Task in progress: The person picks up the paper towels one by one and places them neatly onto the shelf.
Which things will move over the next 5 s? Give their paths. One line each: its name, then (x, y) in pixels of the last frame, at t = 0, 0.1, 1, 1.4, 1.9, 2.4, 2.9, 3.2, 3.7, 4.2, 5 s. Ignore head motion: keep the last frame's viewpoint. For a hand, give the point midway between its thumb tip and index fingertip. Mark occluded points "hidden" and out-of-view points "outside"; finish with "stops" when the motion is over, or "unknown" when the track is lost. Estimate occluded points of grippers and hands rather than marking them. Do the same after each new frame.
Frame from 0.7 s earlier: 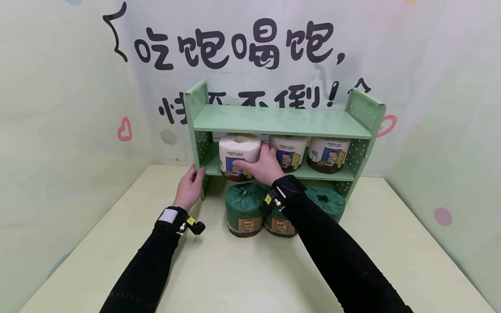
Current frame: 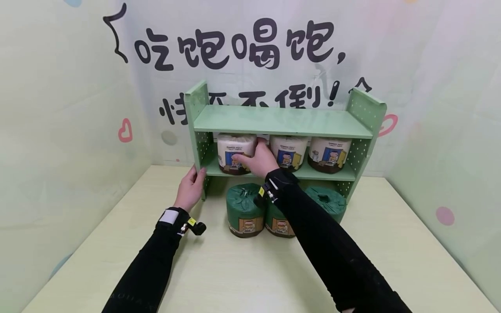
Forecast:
left hand: (197, 164) (197, 164) (197, 164) (198, 164) (198, 164) (193, 164) (225, 183) (232, 192) (234, 195) (235, 198) (236, 201)
right hand: (239, 146) (239, 145) (238, 143) (238, 145) (239, 153) (251, 157) (291, 164) (315, 158) (356, 153) (353, 162) (344, 170)

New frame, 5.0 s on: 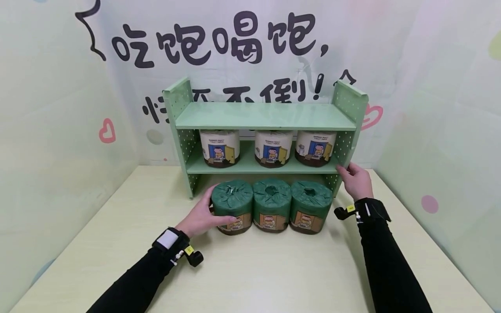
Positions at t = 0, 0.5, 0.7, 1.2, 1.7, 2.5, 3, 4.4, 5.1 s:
green wrapped paper roll: (233, 208) (232, 208) (232, 208) (231, 209) (229, 209) (226, 198) (232, 193) (264, 144) (283, 118)
left hand: (221, 200) (222, 200) (223, 200) (223, 202) (220, 201) (217, 189) (223, 183) (249, 130) (269, 105)

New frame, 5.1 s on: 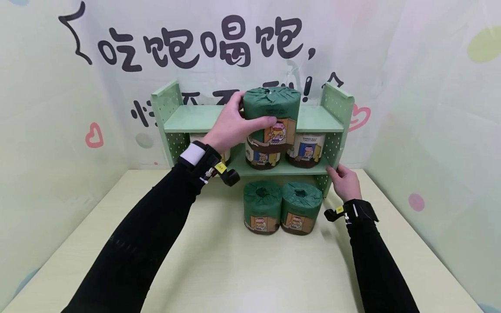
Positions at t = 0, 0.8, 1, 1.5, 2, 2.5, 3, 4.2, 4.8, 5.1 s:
green wrapped paper roll: (271, 120) (277, 109) (281, 108) (286, 104) (297, 103) (305, 101) stops
left hand: (257, 107) (261, 99) (267, 98) (272, 92) (276, 92) (288, 95) (297, 97) (278, 119) (258, 147) (247, 162)

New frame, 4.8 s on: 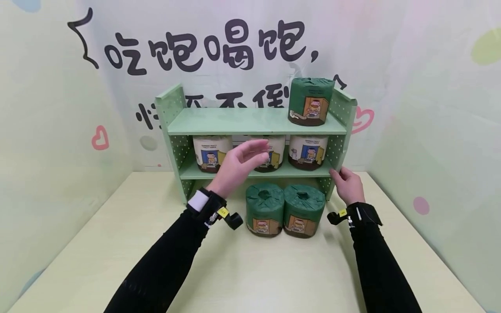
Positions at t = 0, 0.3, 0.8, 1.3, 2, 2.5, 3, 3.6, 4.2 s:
left hand: (260, 149) (249, 164) (242, 183) (246, 195) (250, 204) stops

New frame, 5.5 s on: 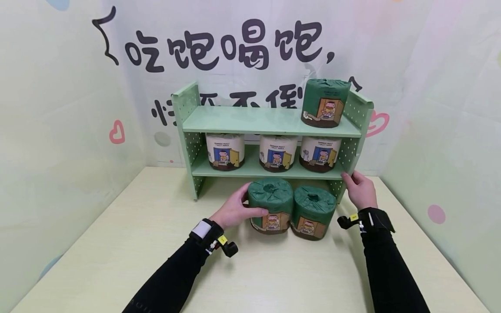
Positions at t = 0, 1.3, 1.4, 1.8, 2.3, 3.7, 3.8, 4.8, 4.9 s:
green wrapped paper roll: (271, 206) (271, 198) (271, 197) (272, 197) (272, 196) (270, 165) (271, 159) (272, 124) (272, 122)
left hand: (258, 197) (258, 188) (258, 188) (258, 188) (259, 188) (255, 154) (254, 149) (254, 111) (255, 110)

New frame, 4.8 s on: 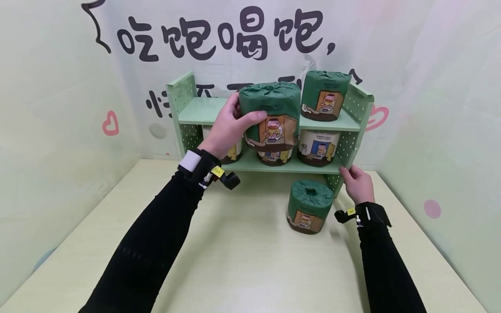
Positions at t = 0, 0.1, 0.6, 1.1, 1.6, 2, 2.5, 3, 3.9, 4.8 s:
green wrapped paper roll: (270, 117) (271, 115) (273, 111) (273, 107) (272, 102) (272, 99) (272, 96) stops
left hand: (252, 104) (253, 102) (256, 99) (256, 95) (254, 92) (255, 92) (253, 90) (259, 89) (248, 86) (262, 135)

